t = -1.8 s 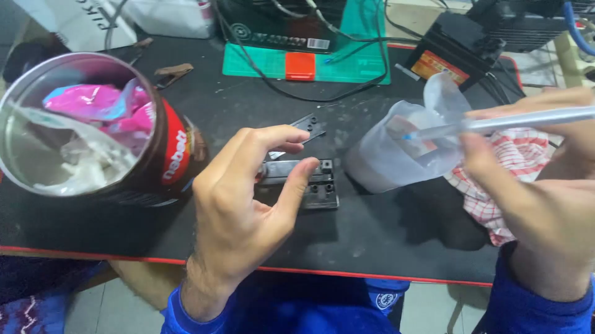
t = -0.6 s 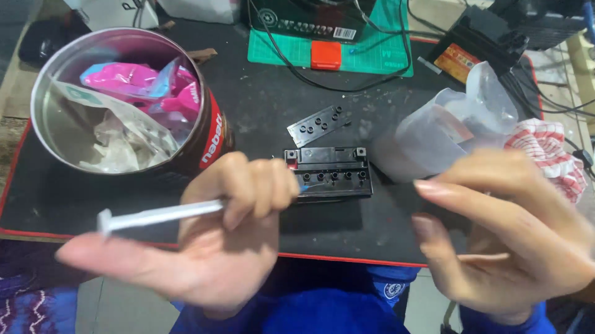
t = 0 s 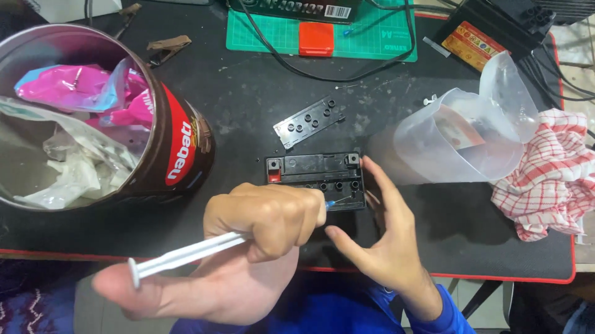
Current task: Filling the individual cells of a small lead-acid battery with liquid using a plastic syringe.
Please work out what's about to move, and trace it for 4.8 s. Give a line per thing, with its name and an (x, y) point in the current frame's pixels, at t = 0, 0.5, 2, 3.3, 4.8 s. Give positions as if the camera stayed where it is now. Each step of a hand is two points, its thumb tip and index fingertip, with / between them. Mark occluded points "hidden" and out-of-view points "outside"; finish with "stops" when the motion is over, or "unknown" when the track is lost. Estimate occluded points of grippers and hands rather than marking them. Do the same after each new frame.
plastic syringe with white plunger and blue needle hub: (240, 238) (275, 210) (218, 248) (141, 262) (260, 217)
left hand: (121, 298)/(251, 258) (191, 244)/(274, 231) (173, 285)/(237, 276) (48, 295)/(170, 276) (230, 235)/(270, 235)
right hand: (329, 227)/(367, 161) (331, 216)/(358, 160) stops

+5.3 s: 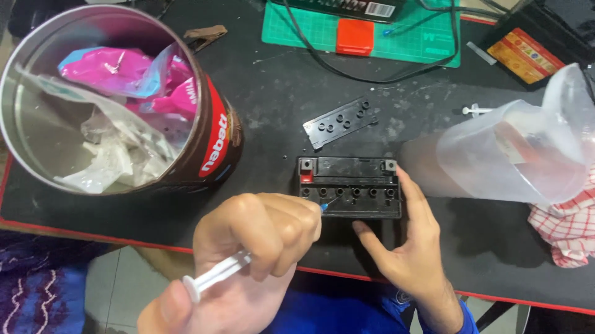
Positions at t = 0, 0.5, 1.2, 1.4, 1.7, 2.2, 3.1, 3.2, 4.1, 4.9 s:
plastic syringe with white plunger and blue needle hub: (249, 255) (225, 246) (228, 251) (238, 257) (281, 244) (291, 236) (252, 251) (254, 245) (289, 224) hidden
left hand: (184, 287)/(263, 271) (175, 270)/(239, 254) (193, 271)/(238, 263) (184, 282)/(251, 273) (250, 260)/(288, 259) (276, 247)/(298, 246) (234, 265)/(260, 252) (237, 259)/(264, 247) (260, 246)/(270, 242) unknown
right hand: (361, 222)/(396, 169) (360, 222)/(397, 168) (360, 220)/(395, 167) (360, 220)/(396, 169) (360, 221)/(396, 170) (361, 221)/(396, 169) (361, 221)/(396, 169) (362, 220)/(395, 168) (361, 220)/(398, 169) (515, 302)/(525, 249)

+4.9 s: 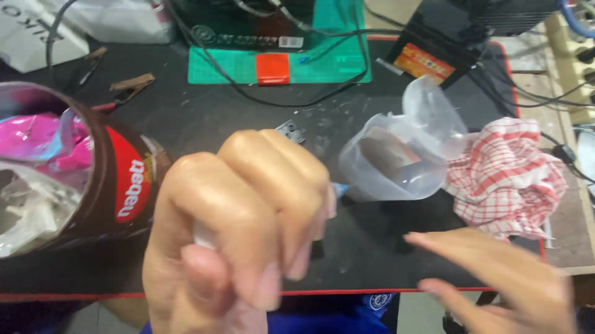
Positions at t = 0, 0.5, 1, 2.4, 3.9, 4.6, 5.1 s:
plastic syringe with white plunger and blue needle hub: (260, 215) (535, 98) (495, 82) hidden (434, 109) (433, 108) (433, 119)

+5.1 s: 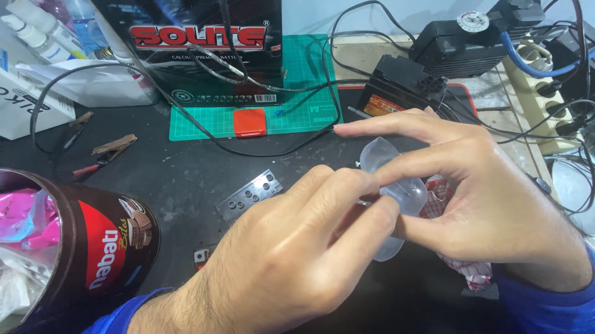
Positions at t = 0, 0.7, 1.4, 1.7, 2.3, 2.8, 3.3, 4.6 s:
plastic syringe with white plunger and blue needle hub: (372, 199) hidden hidden (382, 209) (383, 219) (379, 209) (379, 209) (385, 217)
left hand: (368, 196)/(366, 218) (356, 193)/(365, 214) (368, 190)/(389, 200) (370, 199)/(382, 201) (360, 198)/(380, 208) (362, 193)/(376, 202) (354, 191)/(361, 212) (384, 208)/(368, 218)
right hand: (380, 205)/(349, 192) (381, 211)/(404, 226) (373, 217)/(387, 223) (386, 216)/(377, 221) (384, 222)/(404, 236) (387, 208)/(369, 213) (364, 220)/(361, 222) (367, 224)/(371, 228)

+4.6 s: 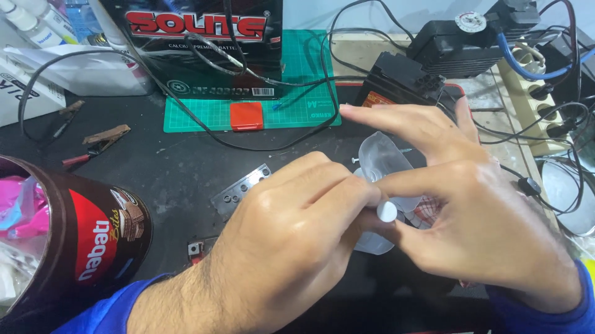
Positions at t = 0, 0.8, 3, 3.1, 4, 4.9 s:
plastic syringe with white plunger and blue needle hub: (385, 211) (378, 205) (338, 251) (266, 286) outside outside
left hand: (385, 201)/(369, 211) (382, 193)/(371, 200) (311, 284)/(386, 255) unknown
right hand: (366, 218)/(370, 223) (363, 213)/(356, 209) (508, 223)/(480, 209) (571, 202)/(544, 144) (283, 299)/(297, 311) (283, 291)/(295, 249)

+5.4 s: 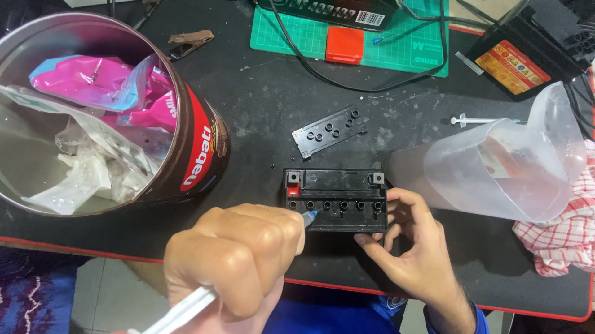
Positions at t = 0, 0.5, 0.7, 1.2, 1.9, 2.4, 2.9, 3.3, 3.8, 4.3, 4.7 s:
plastic syringe with white plunger and blue needle hub: (218, 288) (248, 292) (259, 293) (269, 285) (285, 286) (300, 285) (323, 255) (278, 275) (259, 275) (266, 271) (260, 276)
left hand: (169, 317)/(237, 308) (179, 327)/(270, 316) unknown

